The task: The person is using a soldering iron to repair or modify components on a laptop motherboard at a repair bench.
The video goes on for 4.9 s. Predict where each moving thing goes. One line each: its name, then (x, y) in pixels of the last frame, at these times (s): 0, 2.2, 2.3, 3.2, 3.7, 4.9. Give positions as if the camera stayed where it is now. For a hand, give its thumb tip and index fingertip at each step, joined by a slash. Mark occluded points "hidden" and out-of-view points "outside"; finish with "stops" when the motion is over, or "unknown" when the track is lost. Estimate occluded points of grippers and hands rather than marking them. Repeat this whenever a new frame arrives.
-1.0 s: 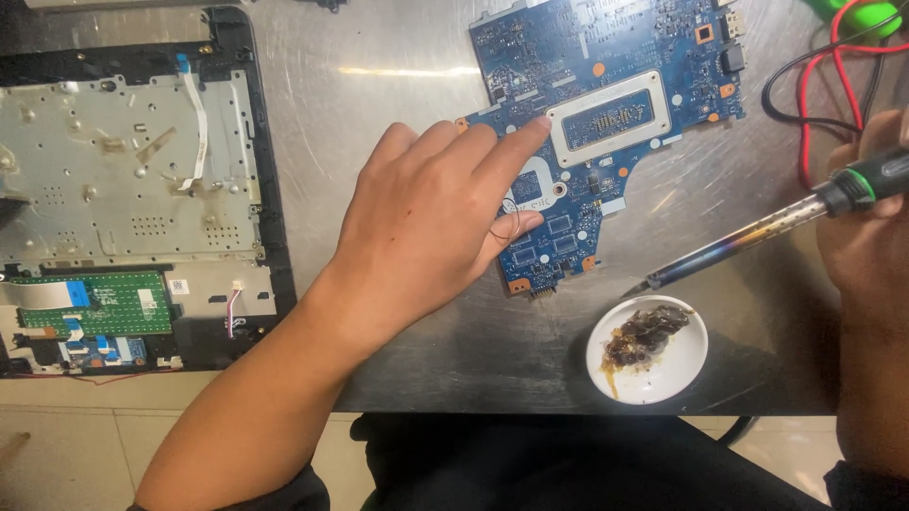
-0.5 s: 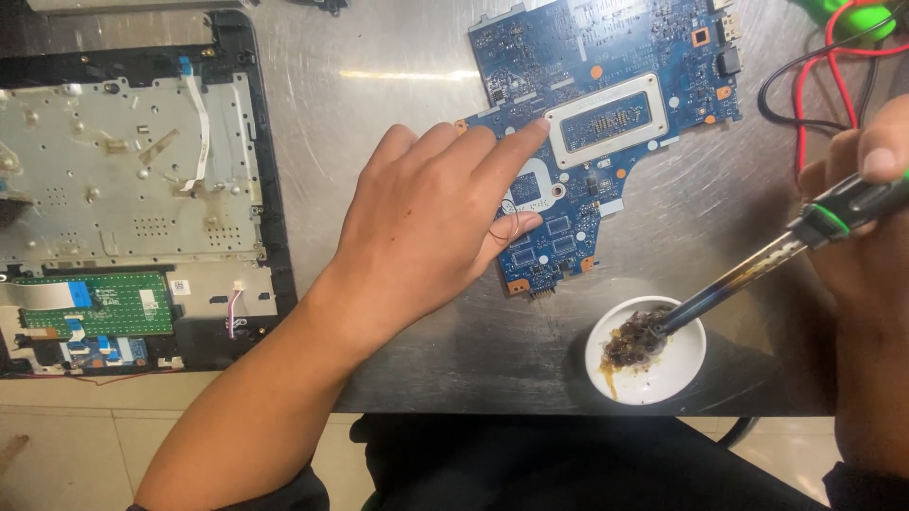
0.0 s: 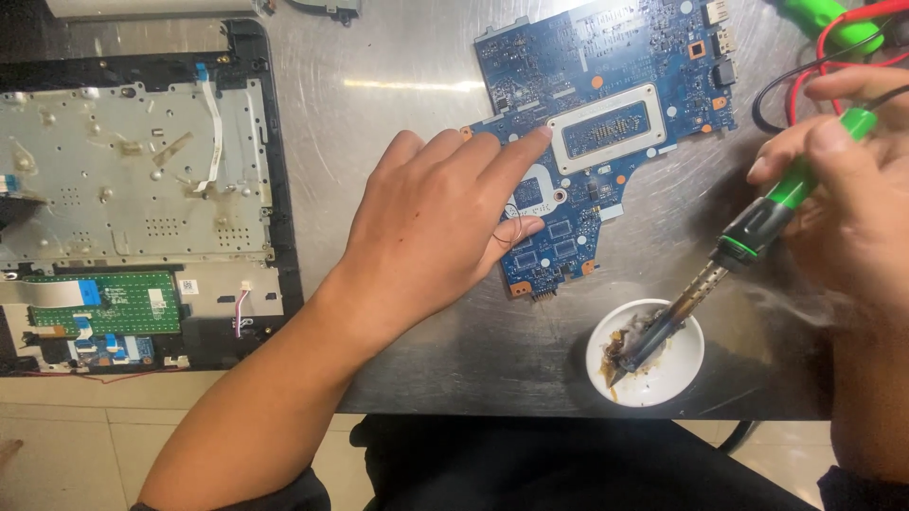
green and black soldering iron: (739, 248) hidden (808, 172) (893, 61) outside hidden
left hand: (531, 224)/(538, 132) (528, 223)/(494, 210) (527, 221)/(496, 211) (535, 217)/(492, 207) (511, 214)/(505, 190) (534, 242)/(512, 196)

